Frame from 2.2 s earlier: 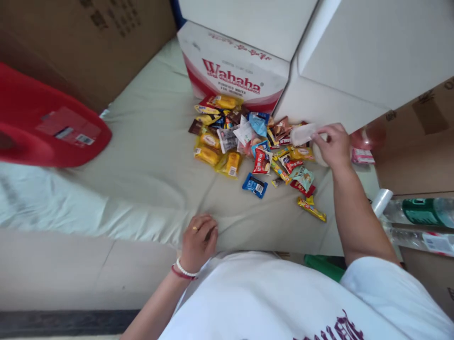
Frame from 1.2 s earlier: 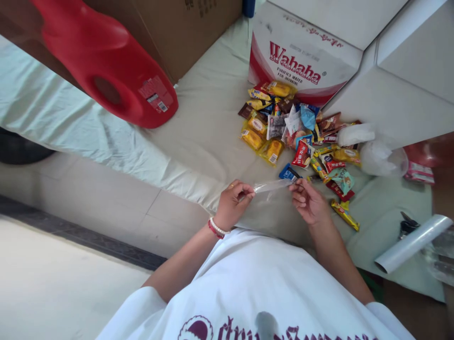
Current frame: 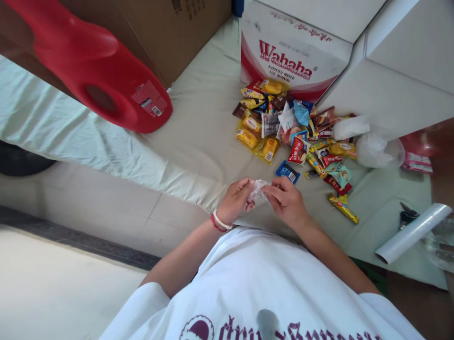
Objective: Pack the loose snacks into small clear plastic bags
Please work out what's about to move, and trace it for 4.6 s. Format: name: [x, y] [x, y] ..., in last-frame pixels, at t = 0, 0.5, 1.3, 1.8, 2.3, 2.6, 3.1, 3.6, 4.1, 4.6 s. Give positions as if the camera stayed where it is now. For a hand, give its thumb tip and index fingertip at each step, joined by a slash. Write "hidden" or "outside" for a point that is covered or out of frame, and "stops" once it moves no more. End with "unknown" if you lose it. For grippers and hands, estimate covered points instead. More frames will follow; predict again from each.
small clear plastic bag: [258, 190] [257, 182] [272, 199] [279, 197] [252, 185] [258, 192] [271, 197] [268, 200] [265, 205] [258, 204]
red and white snack packet: [299, 149] [299, 149] [299, 149] [299, 149] [299, 149] [299, 149] [299, 149] [297, 147] [287, 184] [264, 205]
left hand: [257, 180]/[253, 191] [248, 180]/[244, 188] [243, 179]/[242, 188] [271, 184]/[268, 187] [242, 182]/[240, 185] [244, 183]/[241, 187] [240, 202]/[245, 208] [246, 205]/[245, 203] [224, 218]/[246, 200] [231, 216]/[240, 190]
right hand: [270, 195]/[263, 191] [276, 201]/[265, 201] [281, 199]/[283, 205] [302, 206]/[299, 205] [293, 187]/[293, 187] [272, 185]/[275, 187] [303, 192]/[305, 194] [289, 156]/[301, 152] [284, 193]/[286, 178] [268, 214]/[261, 190]

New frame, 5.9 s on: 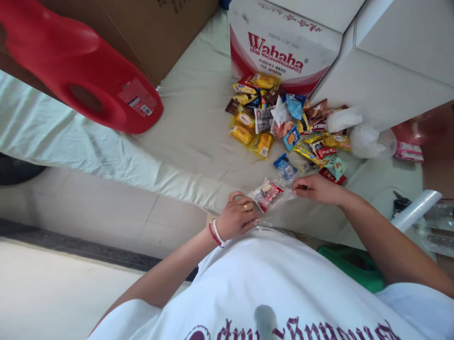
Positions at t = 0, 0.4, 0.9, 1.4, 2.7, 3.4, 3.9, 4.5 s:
small clear plastic bag: [271, 195] [259, 193] [260, 191] [259, 187] [254, 176] [249, 174] [249, 172] [247, 186]
red and white snack packet: [267, 195] [267, 195] [267, 195] [267, 195] [267, 195] [267, 195] [267, 195] [245, 185]
left hand: [258, 218]/[260, 215] [233, 190]/[229, 199] [229, 192]/[228, 197] [229, 197]/[229, 201] [230, 168]/[228, 172] [224, 166]/[222, 171] [232, 181]/[219, 161] [226, 173]/[224, 176]
right hand: [292, 193]/[296, 197] [290, 178]/[292, 182] [252, 159]/[252, 163] [252, 164]/[255, 166] [301, 178]/[301, 178] [282, 196]/[283, 189] [262, 161]/[268, 131] [255, 205]/[244, 199]

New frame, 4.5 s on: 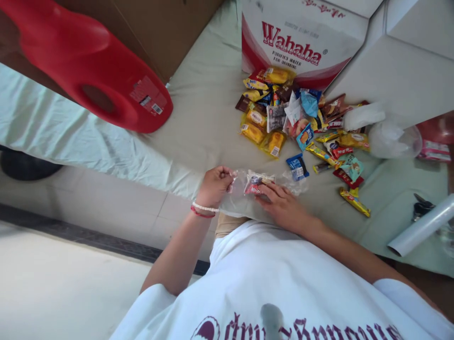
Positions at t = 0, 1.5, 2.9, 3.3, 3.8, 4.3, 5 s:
small clear plastic bag: [259, 187] [290, 199] [430, 131] [423, 136] stops
red and white snack packet: [257, 186] [310, 196] [436, 129] hidden hidden hidden hidden
small clear plastic bag: hidden hidden hidden [364, 113] [279, 189] [271, 186] [270, 188]
left hand: [238, 174]/[235, 177] [288, 227]/[310, 224] [240, 198]/[244, 195] [240, 198]/[243, 197] [281, 185]/[273, 185] [260, 180]/[253, 187] [273, 193]/[269, 194]
right hand: [267, 206]/[255, 200] [296, 198]/[289, 195] outside/[448, 114] [378, 104]/[381, 104] [288, 185]/[287, 188] [300, 180]/[302, 186] [276, 191]/[276, 192]

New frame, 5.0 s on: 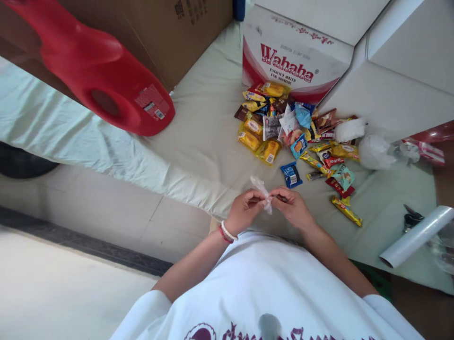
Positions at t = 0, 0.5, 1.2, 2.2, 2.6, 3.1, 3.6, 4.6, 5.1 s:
small clear plastic bag: [263, 194] [276, 206] [254, 195] [287, 189] [290, 176] [298, 172] [293, 177] [304, 187] [295, 192]
left hand: [266, 199]/[263, 199] [244, 189]/[241, 191] [251, 181]/[256, 186] [265, 184]/[261, 190] [292, 193]/[288, 192] [298, 177]/[291, 184] [293, 172]/[282, 177] [290, 185]/[279, 186] [293, 189]/[286, 185]
right hand: [269, 197]/[269, 198] [301, 206]/[302, 210] [259, 198]/[257, 198] [285, 185]/[285, 188] [294, 185]/[289, 186] [305, 181]/[301, 182] [307, 188]/[301, 188] [315, 197]/[314, 203] [295, 191]/[297, 189]

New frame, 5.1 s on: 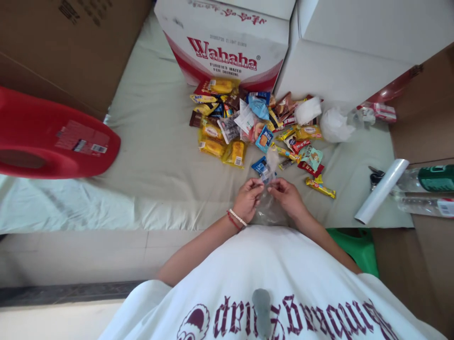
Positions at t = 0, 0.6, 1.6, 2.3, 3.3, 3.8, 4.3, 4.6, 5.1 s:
small clear plastic bag: [269, 189] [250, 197] [252, 207] [248, 207] [224, 209] [231, 214] [233, 199] [223, 201] [238, 196]
yellow wrapped cake: [237, 153] [237, 153] [237, 153] [236, 158] [242, 203] [246, 201] [246, 201] [241, 199] [242, 192]
left hand: [265, 187]/[260, 184] [217, 187]/[223, 189] [251, 211]/[258, 197] [227, 227]/[227, 201] [208, 234]/[215, 223] [209, 212]/[212, 216] [219, 193]/[193, 176] [213, 194]/[211, 184] [243, 202]/[250, 191]
right hand: [269, 187]/[272, 183] [269, 186]/[269, 183] [260, 203]/[253, 201] [250, 155]/[232, 153] [255, 216]/[242, 204] [275, 203]/[274, 206] [248, 177]/[245, 165] [249, 194]/[241, 196] [258, 208]/[244, 204]

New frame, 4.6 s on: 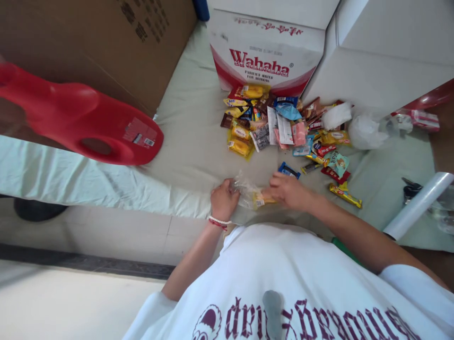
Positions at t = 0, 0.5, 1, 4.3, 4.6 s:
small clear plastic bag: [255, 195] [270, 191] [266, 189] [418, 125] [418, 125]
yellow wrapped cake: [265, 197] [266, 191] [262, 190] [419, 127] [419, 127]
left hand: [237, 191]/[235, 181] [265, 200]/[272, 191] [266, 205]/[269, 196] [244, 198]/[247, 196] [289, 190]/[288, 182]
right hand: [271, 194]/[263, 195] [279, 208]/[266, 203] [274, 192]/[269, 190] unknown

